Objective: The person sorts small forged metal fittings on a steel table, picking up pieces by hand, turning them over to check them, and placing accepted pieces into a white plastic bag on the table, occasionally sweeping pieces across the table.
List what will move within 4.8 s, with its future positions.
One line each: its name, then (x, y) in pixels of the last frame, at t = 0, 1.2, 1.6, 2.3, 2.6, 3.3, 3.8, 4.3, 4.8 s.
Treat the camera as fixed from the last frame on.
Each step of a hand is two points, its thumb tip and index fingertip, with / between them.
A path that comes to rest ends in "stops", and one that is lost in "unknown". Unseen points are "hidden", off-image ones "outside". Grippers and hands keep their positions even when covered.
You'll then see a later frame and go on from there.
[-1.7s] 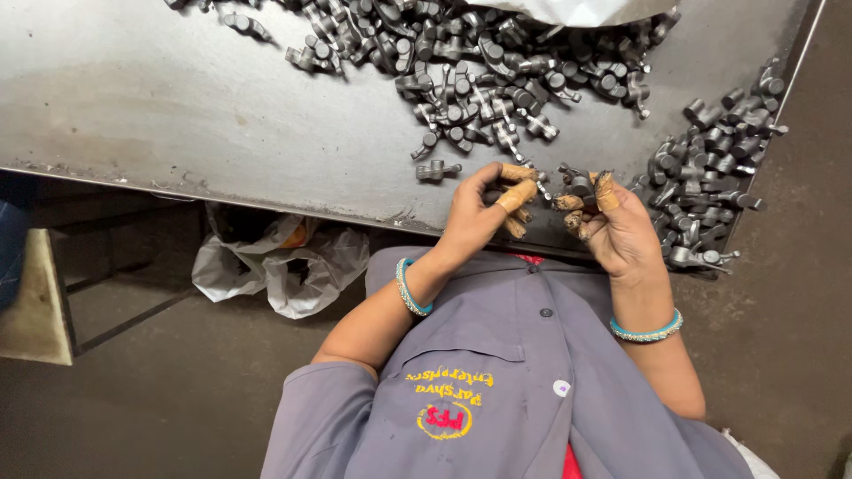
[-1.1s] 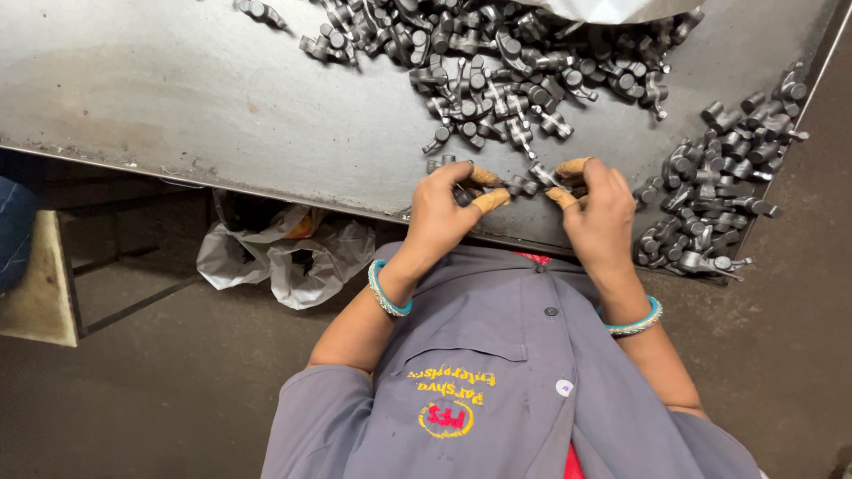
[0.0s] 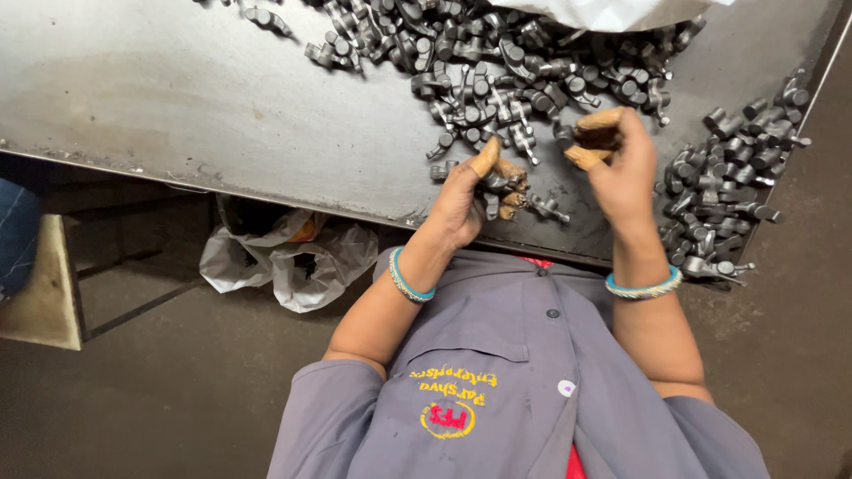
small forged metal fitting: (493, 202) (492, 220) (519, 231) hidden hidden hidden hidden hidden hidden
small forged metal fitting: (566, 137) (514, 207) (534, 226) hidden hidden hidden hidden hidden hidden
small forged metal fitting: (546, 208) (589, 195) (553, 210) hidden hidden hidden hidden hidden hidden
small forged metal fitting: hidden hidden hidden (533, 141) (534, 149) (485, 160) (291, 14) hidden hidden
left hand: (490, 144)/(514, 169) (508, 177)/(526, 173) (538, 193)/(548, 184) outside (514, 130)/(508, 78) (495, 160)/(495, 148) outside outside (459, 173)/(426, 100)
right hand: (565, 145)/(584, 122) (606, 195)/(595, 184) (567, 200)/(565, 189) (510, 165)/(537, 124) (542, 164)/(562, 138) (538, 147)/(543, 117) (539, 129)/(546, 95) (539, 133)/(544, 102) (560, 144)/(566, 130)

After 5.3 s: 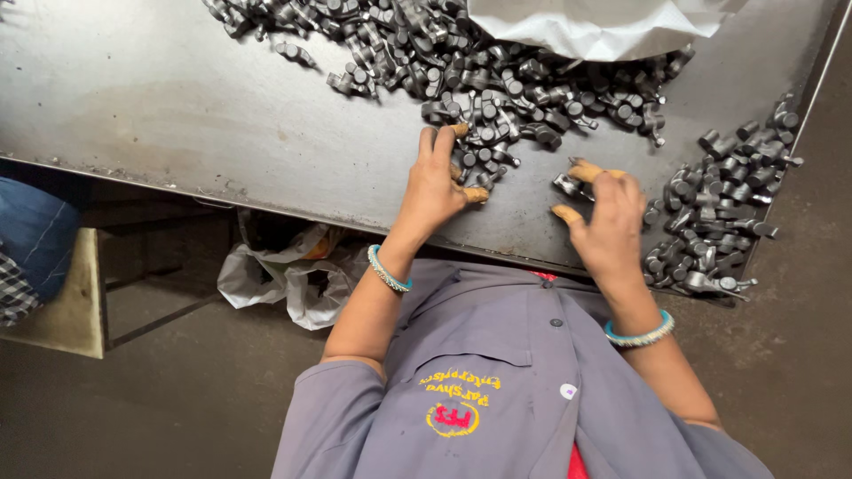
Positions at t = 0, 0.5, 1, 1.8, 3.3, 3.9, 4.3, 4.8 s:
handful of metal fittings: (572, 186) (581, 199) (589, 205) (528, 233) (517, 227) (502, 212) (518, 220) (491, 205)
small forged metal fitting: hidden hidden hidden hidden hidden (591, 200) (528, 211) hidden
left hand: (481, 191)/(461, 131) (524, 202)/(496, 146) (554, 225)/(543, 179) (531, 195)/(544, 195) (509, 180)/(538, 198) (501, 173)/(528, 182) (509, 174)/(547, 192) (514, 193)/(516, 169)
right hand: (556, 207)/(576, 176) (596, 208)/(616, 178) (611, 211)/(618, 186) (564, 229)/(570, 210) (568, 210)/(578, 184) (609, 205)/(599, 185) (571, 215)/(571, 196) (551, 206)/(570, 176)

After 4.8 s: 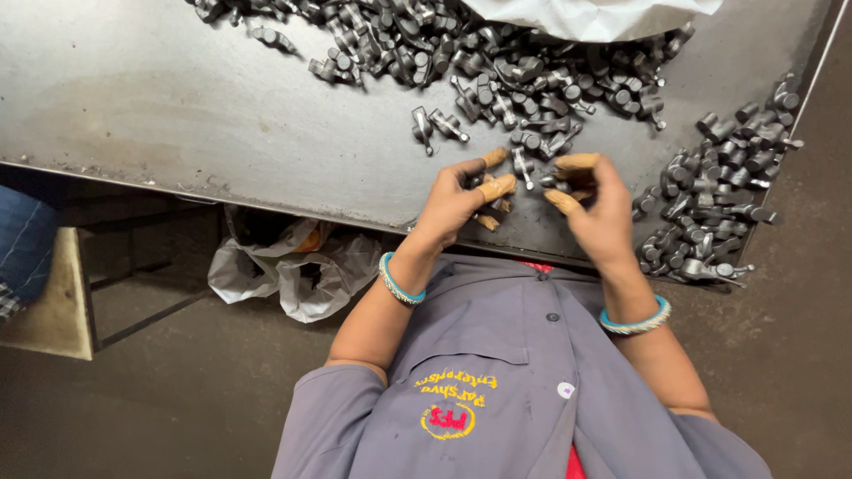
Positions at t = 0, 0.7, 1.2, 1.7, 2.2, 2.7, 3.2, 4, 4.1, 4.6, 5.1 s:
handful of metal fittings: (485, 194) (521, 221) (474, 190) (514, 203) (489, 127) outside hidden hidden hidden hidden hidden
small forged metal fitting: hidden hidden (556, 173) (548, 189) hidden hidden hidden hidden hidden hidden hidden
handful of metal fittings: hidden hidden hidden hidden hidden hidden hidden hidden hidden (602, 193) (526, 220)
left hand: (508, 182)/(509, 156) (525, 180)/(549, 189) (464, 149)/(501, 155) (500, 167)/(531, 172) (462, 79)/(509, 76) outside (542, 194)/(536, 177) (537, 141)/(537, 108) (543, 147)/(552, 109) (549, 184)/(558, 165) (536, 171)/(564, 185)
right hand: (545, 193)/(564, 163) (579, 222)/(577, 200) (545, 184)/(564, 160) (570, 182)/(562, 168) (515, 176)/(515, 157) (521, 182)/(518, 171) (581, 186)/(582, 165) (545, 151)/(581, 115) (556, 160)/(587, 127) (621, 197)/(615, 175) (590, 210)/(590, 198)

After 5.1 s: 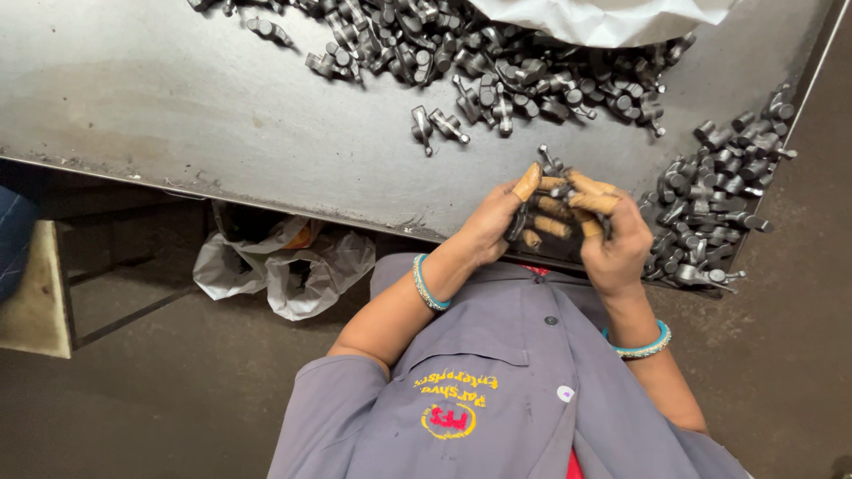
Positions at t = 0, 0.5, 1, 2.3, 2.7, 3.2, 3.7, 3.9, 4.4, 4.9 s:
handful of metal fittings: (520, 221) (500, 191) (499, 193) (447, 158) (493, 177) (508, 221) (500, 224) stops
small forged metal fitting: (550, 162) (550, 162) (578, 175) hidden hidden hidden hidden hidden hidden hidden
small forged metal fitting: hidden hidden hidden (538, 148) (608, 185) (584, 211) hidden hidden hidden hidden
small forged metal fitting: hidden hidden hidden hidden hidden hidden (578, 150) (587, 170) (611, 194) (525, 216)
left hand: (532, 172)/(559, 187) (518, 167)/(537, 156) (509, 168)/(525, 152) (476, 153)/(455, 155) (522, 180)/(509, 166) (525, 190)/(544, 195) (509, 187)/(534, 201) (512, 191)/(536, 206) (508, 197)/(532, 209) (509, 191)/(547, 199)
right hand: (585, 213)/(586, 201) (559, 199)/(585, 168) (592, 185)/(594, 163) (534, 159)/(534, 135) (625, 189)/(629, 162) (594, 193)/(590, 196) (575, 161)/(587, 141) (591, 186)/(614, 173) (622, 206)/(611, 186) (570, 206)/(583, 180)

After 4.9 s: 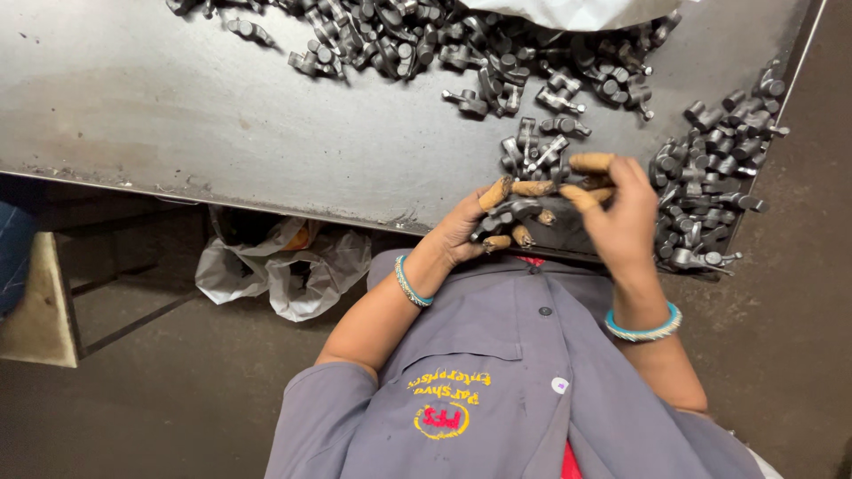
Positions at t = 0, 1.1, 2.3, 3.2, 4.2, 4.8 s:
small forged metal fitting: (564, 126) (564, 126) (564, 126) (565, 140) (531, 207) hidden
small forged metal fitting: hidden hidden hidden (557, 99) (557, 99) (560, 151)
left hand: (501, 182)/(541, 189) (493, 178)/(541, 179) (491, 183)/(539, 179) (492, 183)/(538, 179) (490, 187)/(537, 177) (486, 194)/(534, 183)
right hand: (563, 195)/(576, 168) (585, 193)/(590, 166) (567, 180)/(567, 162) (569, 159)/(572, 124) (542, 201)/(547, 185) (551, 164)/(552, 138)

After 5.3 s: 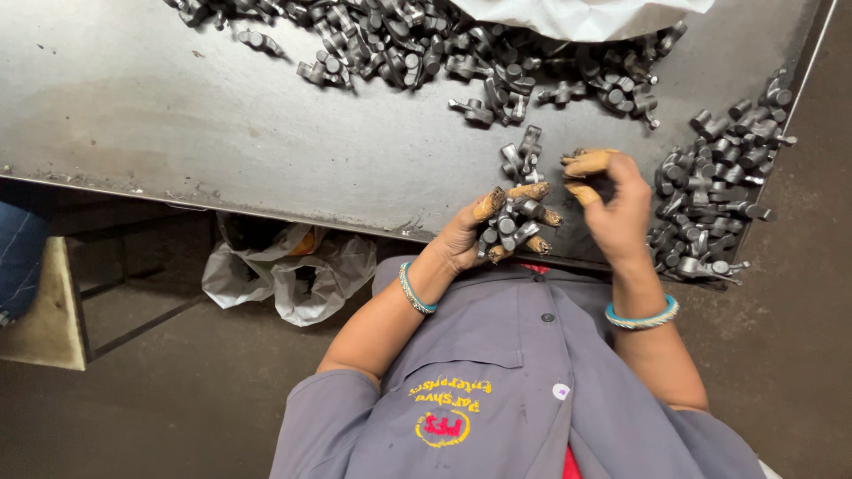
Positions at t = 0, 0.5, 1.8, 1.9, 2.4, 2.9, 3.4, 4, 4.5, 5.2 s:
small forged metal fitting: (575, 162) (592, 188) hidden hidden hidden hidden hidden hidden hidden hidden
small forged metal fitting: hidden hidden hidden hidden (571, 188) (601, 186) (555, 187) (496, 194) (491, 199) (490, 202)
small forged metal fitting: hidden hidden hidden hidden (554, 135) (554, 135) (554, 135) (574, 142) (502, 190) (502, 192)
small forged metal fitting: hidden hidden hidden hidden hidden hidden hidden (541, 166) (546, 160) (584, 181)
right hand: (569, 186)/(574, 171) (616, 193)/(614, 168) (545, 170)/(517, 144) (545, 167)/(523, 143) (561, 203)/(572, 170) (613, 198)/(623, 175) (576, 181)/(579, 158) (583, 157)/(595, 132) (539, 177)/(561, 148) (588, 193)/(603, 163)

